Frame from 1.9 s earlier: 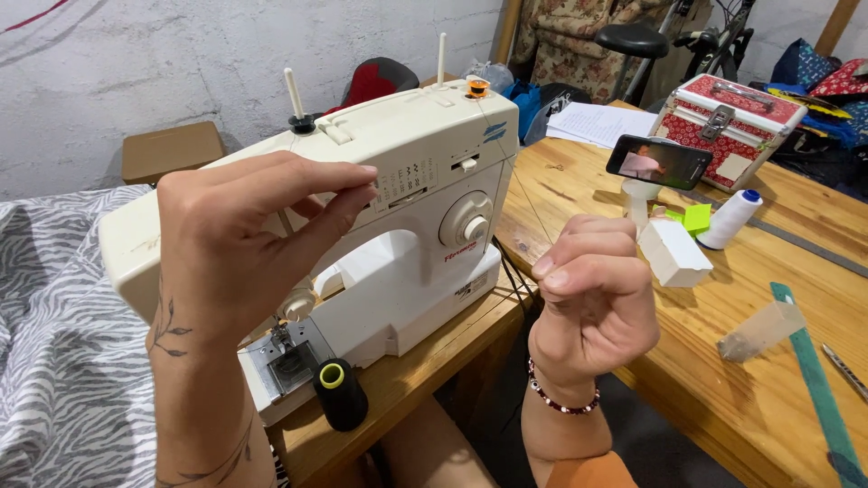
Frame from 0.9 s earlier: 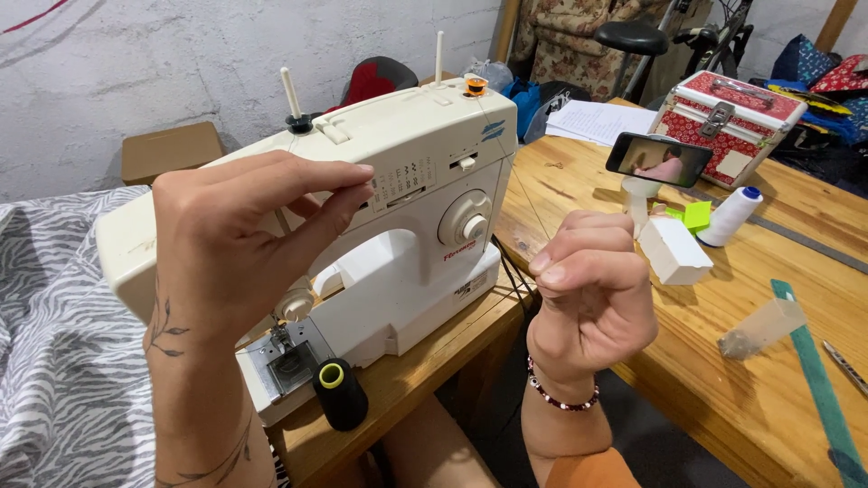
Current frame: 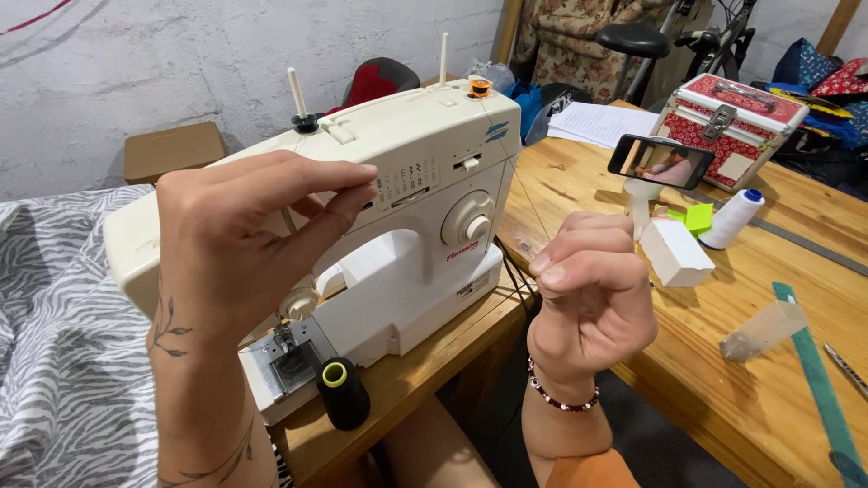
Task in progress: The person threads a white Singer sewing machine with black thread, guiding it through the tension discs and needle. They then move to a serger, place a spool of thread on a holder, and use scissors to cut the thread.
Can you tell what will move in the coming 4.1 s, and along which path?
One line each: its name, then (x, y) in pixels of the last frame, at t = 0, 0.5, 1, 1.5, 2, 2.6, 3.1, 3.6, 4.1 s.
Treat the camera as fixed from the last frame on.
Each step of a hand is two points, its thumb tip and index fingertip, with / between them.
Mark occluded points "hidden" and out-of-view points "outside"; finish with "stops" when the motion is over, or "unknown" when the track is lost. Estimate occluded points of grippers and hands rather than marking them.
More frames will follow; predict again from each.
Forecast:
right hand: (554, 271)/(554, 281) (555, 266)/(556, 279) (556, 267)/(554, 280) (548, 265)/(549, 276) (551, 267)/(549, 280) (553, 266)/(551, 279) (551, 268)/(551, 280) (547, 261)/(548, 269) (544, 253)/(541, 261)

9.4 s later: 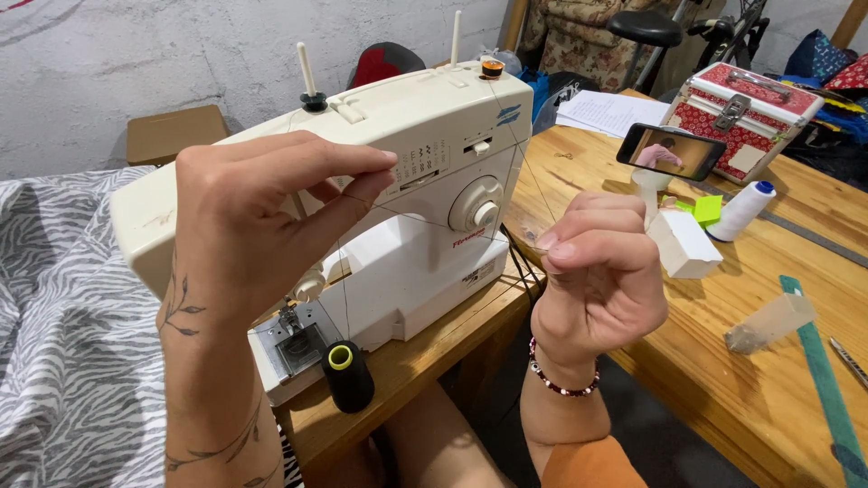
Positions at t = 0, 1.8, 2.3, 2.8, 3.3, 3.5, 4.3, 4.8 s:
metal scissors: (852, 365) (852, 365) outside outside (515, 305) (483, 290) (571, 251) (579, 242)
strand of black thread: (458, 226) hidden hidden hidden (382, 285) (363, 287) (352, 281) (351, 283)
right hand: (557, 249)/(561, 256) (769, 354)/(760, 349) outside outside (548, 369)/(521, 352) (523, 346)/(508, 337) (551, 278)/(586, 298) (600, 262)/(608, 254)

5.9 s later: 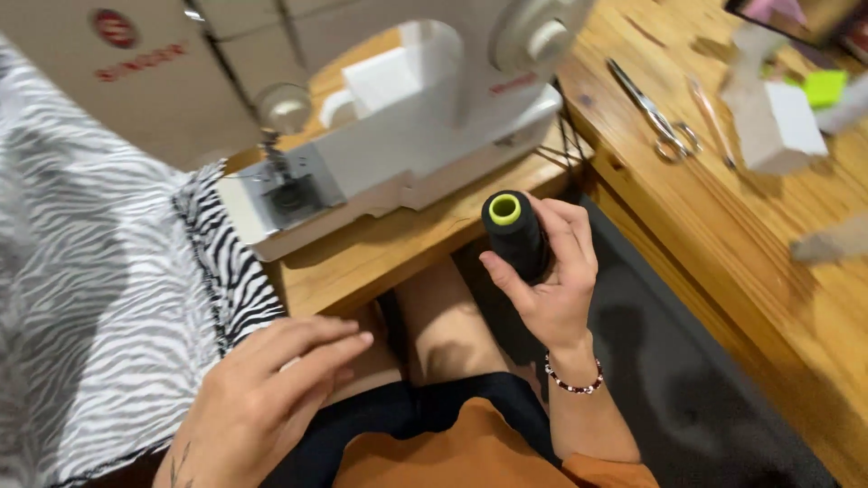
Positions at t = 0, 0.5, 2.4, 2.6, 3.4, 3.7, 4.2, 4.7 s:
black thread cone with yellow-green core: (515, 233) (656, 361) hidden hidden hidden hidden hidden hidden
left hand: (344, 371)/(368, 337) (589, 328)/(620, 329) unknown
right hand: (486, 253)/(526, 201) (617, 354)/(690, 332) unknown

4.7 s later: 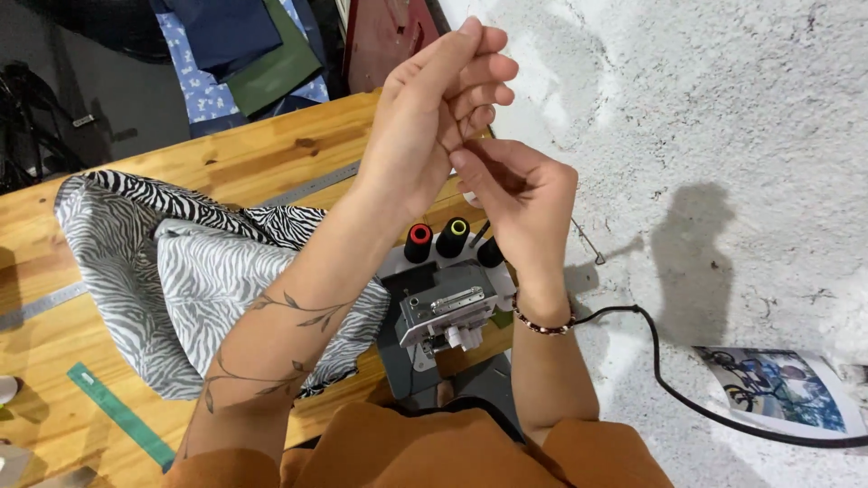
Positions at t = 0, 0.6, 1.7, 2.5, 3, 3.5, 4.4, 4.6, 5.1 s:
strand of black thread: hidden hidden (486, 164) (492, 184) hidden hidden hidden hidden (595, 314)
left hand: (474, 32)/(502, 48) (435, 80)/(445, 87) (478, 170)/(482, 166) (483, 188)/(489, 184) (473, 209)/(477, 212) (470, 273)/(473, 275) (480, 269)/(484, 260) (511, 286)/(515, 279) (574, 320)/(579, 319)
right hand: (459, 158)/(461, 146) (486, 146)/(484, 140) (505, 166)/(504, 166) (489, 196)/(498, 187) (510, 245)/(512, 237) (549, 294)/(546, 293) (571, 324)/(573, 326) (573, 316)/(571, 320) (617, 309)/(609, 310)

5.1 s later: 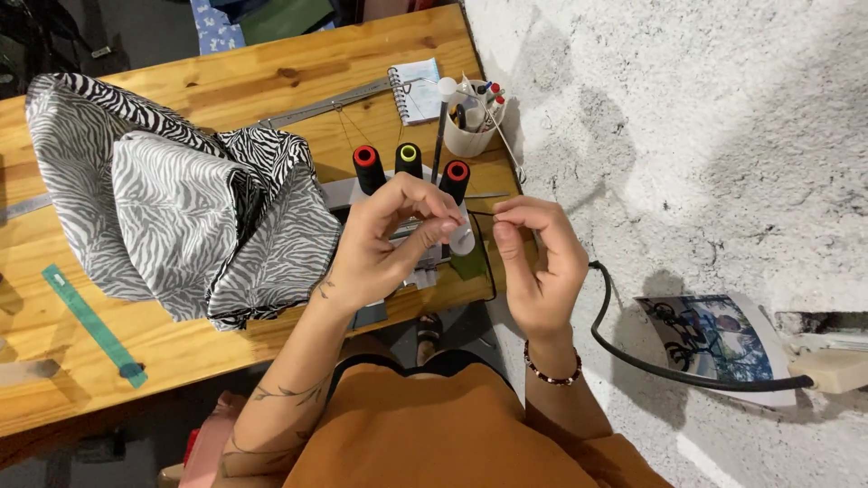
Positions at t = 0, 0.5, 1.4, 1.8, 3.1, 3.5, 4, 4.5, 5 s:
strand of black thread: (477, 217) (470, 225) (461, 236) hidden (424, 235) (421, 234) (412, 253) (418, 245) (433, 241)
left hand: (453, 220)/(450, 214) (446, 227)/(454, 236) (438, 252)/(448, 251) (396, 217)/(420, 236) (420, 243)/(419, 232) (415, 240)/(417, 235) (408, 253)/(410, 249) (407, 249)/(406, 245) (406, 246)/(402, 241)
right hand: (505, 215)/(499, 217) (467, 235)/(463, 230) (479, 212)/(475, 215) (449, 245)/(450, 247) (434, 231)/(428, 239) (427, 229)/(418, 236) (407, 265)/(416, 251) (429, 237)/(429, 242) (469, 231)/(463, 237)

